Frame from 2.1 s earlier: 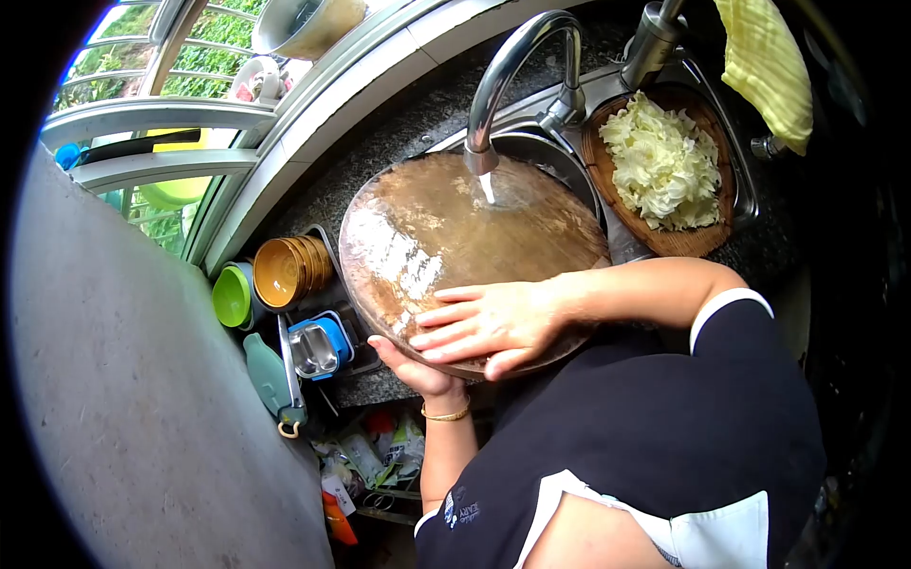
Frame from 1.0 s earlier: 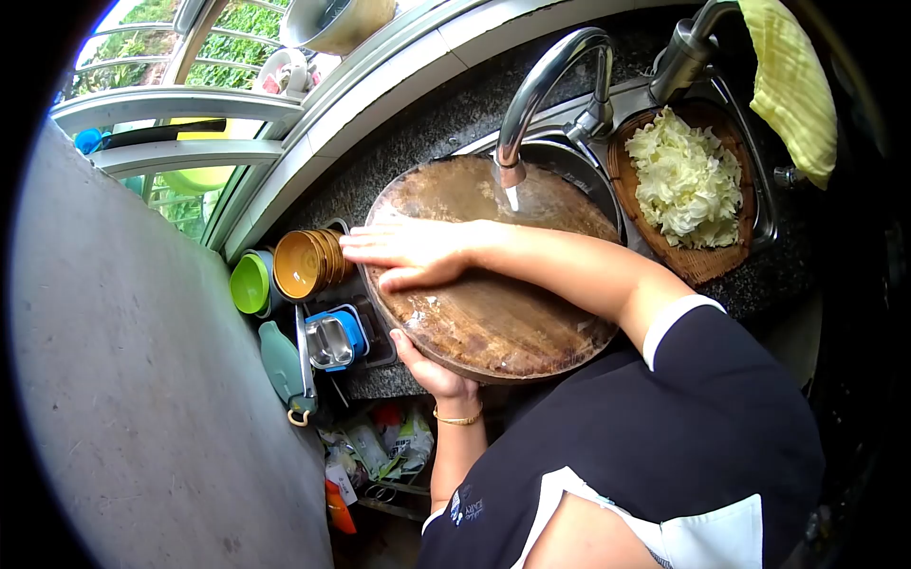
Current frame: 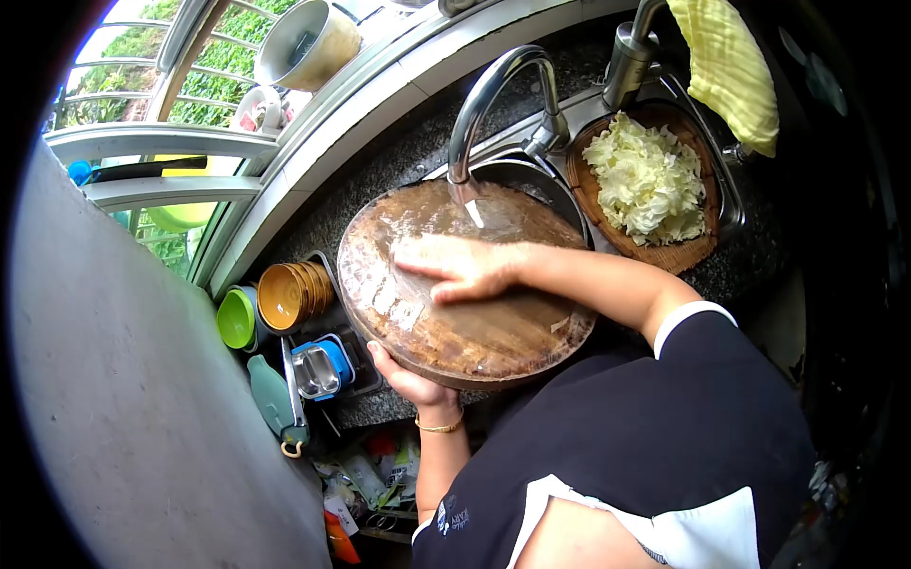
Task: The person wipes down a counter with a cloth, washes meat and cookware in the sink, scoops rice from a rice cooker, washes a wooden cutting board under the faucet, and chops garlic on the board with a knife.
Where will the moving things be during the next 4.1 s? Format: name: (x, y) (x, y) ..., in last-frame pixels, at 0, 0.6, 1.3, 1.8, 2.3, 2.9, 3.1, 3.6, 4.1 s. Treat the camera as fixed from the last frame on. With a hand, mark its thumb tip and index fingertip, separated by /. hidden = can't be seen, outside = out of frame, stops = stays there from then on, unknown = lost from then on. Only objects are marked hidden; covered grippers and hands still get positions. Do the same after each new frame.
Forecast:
right hand: (435, 300)/(401, 258) (512, 225)/(504, 199) (546, 328)/(508, 280) (411, 258)/(391, 221) (540, 322)/(504, 282) (455, 338)/(407, 296) (526, 310)/(493, 274) (552, 158)/(532, 160) (546, 237)/(541, 221)

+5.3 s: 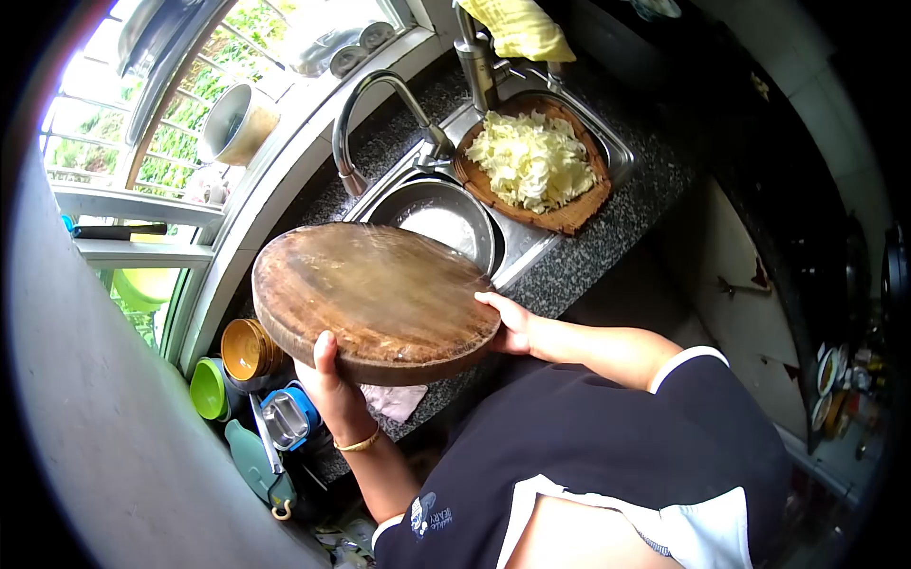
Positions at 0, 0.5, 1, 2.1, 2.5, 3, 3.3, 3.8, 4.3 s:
round wooden cutting board: (377, 300) (435, 335) (688, 434) (650, 532) (658, 537) stops
left hand: (325, 335)/(310, 310) (327, 425)/(331, 382) (608, 447)/(590, 384) (655, 523)/(647, 498) (663, 515)/(655, 488) (783, 248)/(775, 241) (783, 122)/(772, 108) (766, 95)/(773, 89) (768, 95)/(771, 91)
right hand: (476, 292)/(456, 304) (527, 324)/(518, 305) (701, 475)/(703, 441) outside outside (753, 479)/(746, 483) (784, 408)/(781, 412) (758, 386)/(754, 394) (779, 353)/(779, 359)

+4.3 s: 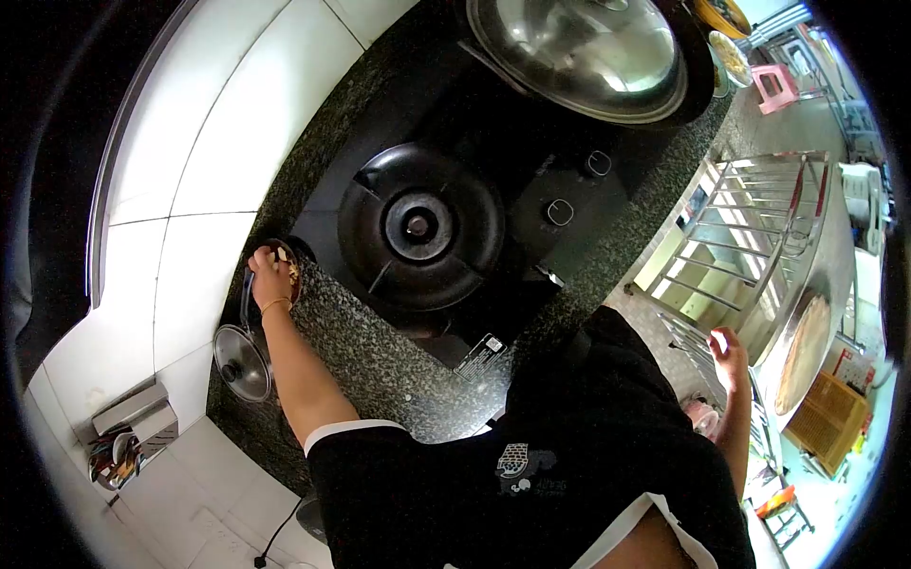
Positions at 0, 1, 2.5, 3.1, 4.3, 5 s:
left hand: (279, 260)/(266, 251) (288, 273)/(280, 258) (818, 311)/(833, 295) unknown
right hand: (712, 338)/(717, 334) (704, 342)/(707, 337) (820, 356)/(822, 355) (841, 300)/(846, 304) (839, 211)/(843, 209) (829, 195)/(830, 193)

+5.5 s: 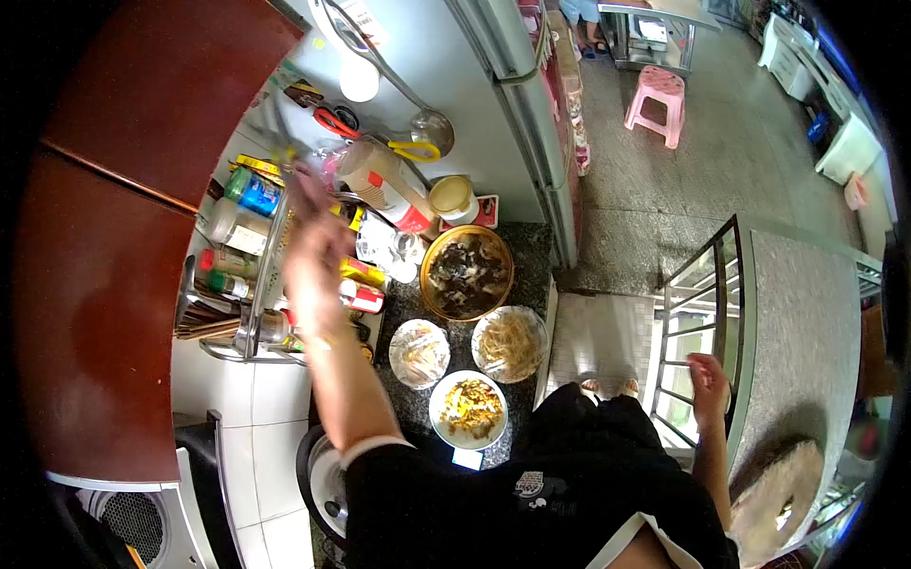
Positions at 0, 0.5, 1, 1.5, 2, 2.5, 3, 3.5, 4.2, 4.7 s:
steel cleaver with reddish wooden handle: (296, 174) (652, 282) (717, 341) (721, 346) (715, 356) (717, 365) (799, 464) outside outside outside
dark patterned cleaver: (285, 159) (618, 264) (275, 151) (276, 134) (288, 140) hidden hidden hidden hidden hidden
peeled garlic clove: hidden hidden hidden hidden hidden hidden hidden (789, 535) outside (769, 556)
left hand: (334, 218)/(328, 194) (599, 380)/(589, 338) (315, 164)/(315, 168) (312, 143)/(310, 146) (336, 175)/(328, 172) (380, 194)/(354, 189) (725, 391)/(737, 378) (767, 534)/(782, 529) (733, 567)/(746, 562) (756, 536)/(767, 534)
right hand: (693, 366)/(691, 358) (647, 327)/(615, 332) (718, 364)/(707, 376) (724, 366)/(710, 382) (720, 383)/(708, 386) (720, 391)/(704, 401) (767, 487)/(761, 484) outside outside outside

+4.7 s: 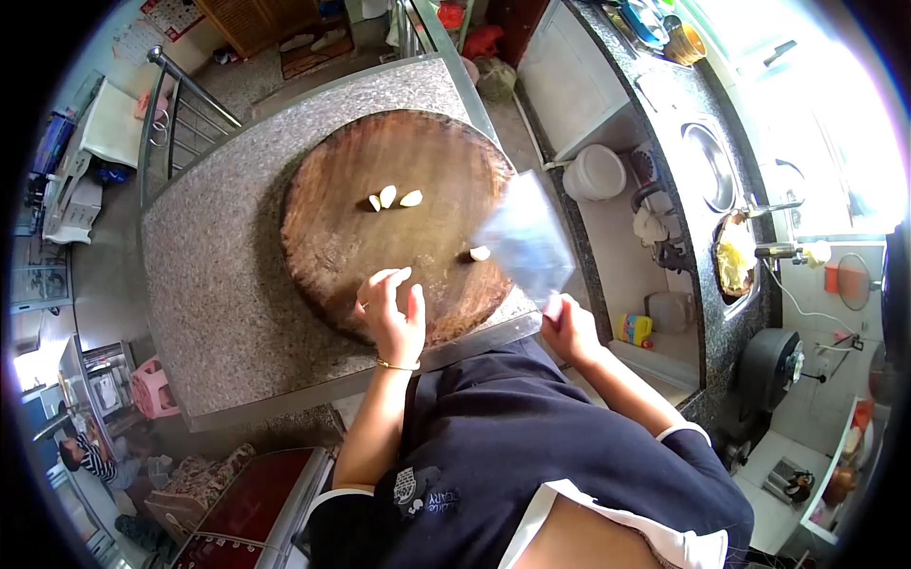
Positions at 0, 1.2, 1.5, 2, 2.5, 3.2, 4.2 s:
steel cleaver with reddish wooden handle: (528, 245) (541, 248) (514, 223) (482, 254) (508, 233) (491, 234) (484, 250)
peeled garlic clove: (411, 199) (408, 193) (468, 256) (454, 230) (441, 206) stops
left hand: (418, 289)/(408, 272) (421, 201)/(423, 190) (470, 257)/(464, 246) (409, 282)/(405, 268) (407, 292)/(405, 283) (417, 287)/(414, 280) (435, 278)/(429, 269)
right hand: (541, 321)/(551, 303) (546, 310)/(545, 296) (540, 314)/(544, 299) (535, 319)/(541, 299) (535, 316)/(543, 294) (534, 303)/(543, 289) (525, 316)/(531, 288)

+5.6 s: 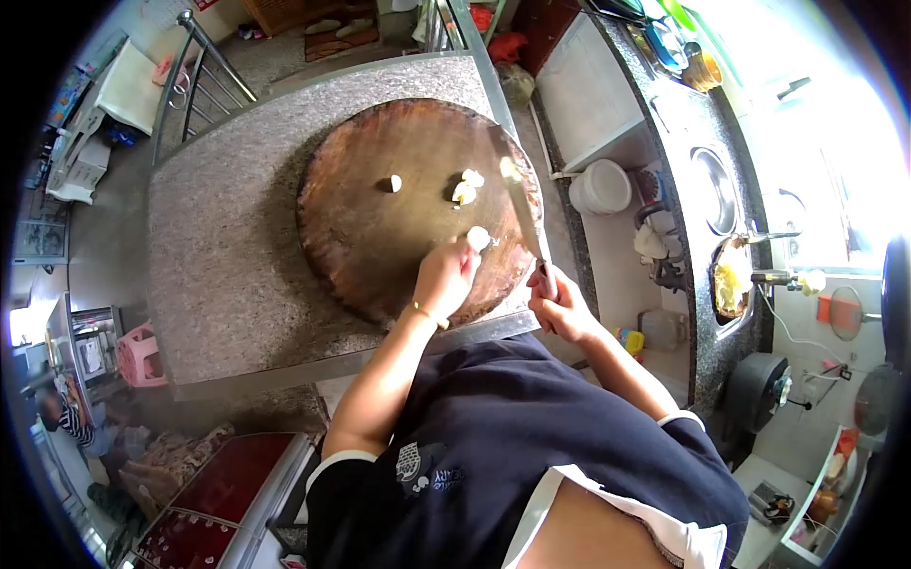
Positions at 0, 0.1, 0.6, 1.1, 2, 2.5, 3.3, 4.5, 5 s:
steel cleaver with reddish wooden handle: (524, 216) (526, 204) (489, 235) (483, 253) (509, 186) (482, 209) (460, 240) (444, 216) (437, 224)
peeled garlic clove: (473, 178) (473, 178) (473, 178) (473, 178) (458, 215) (449, 237) hidden hidden hidden
peeled garlic clove: (477, 238) (479, 217) (479, 217) (479, 217) (468, 234) (462, 243) hidden hidden hidden
peeled garlic clove: (396, 184) (396, 184) (449, 255) (448, 252) (444, 255) (442, 256) hidden hidden hidden
left hand: (468, 255)/(466, 253) (445, 211)/(445, 209) (437, 258)/(432, 245) (373, 278)/(369, 268) (479, 229)/(476, 209) (464, 256)/(443, 228) (453, 256)/(451, 245) (449, 256)/(449, 248) (436, 257)/(435, 249)
right hand: (532, 305)/(530, 286) (539, 305)/(536, 286) (539, 319)/(544, 299) (534, 325)/(532, 306) (530, 251)/(537, 228) (524, 251)/(513, 204) (531, 291)/(491, 251) (509, 267)/(474, 225) (497, 269)/(464, 227)

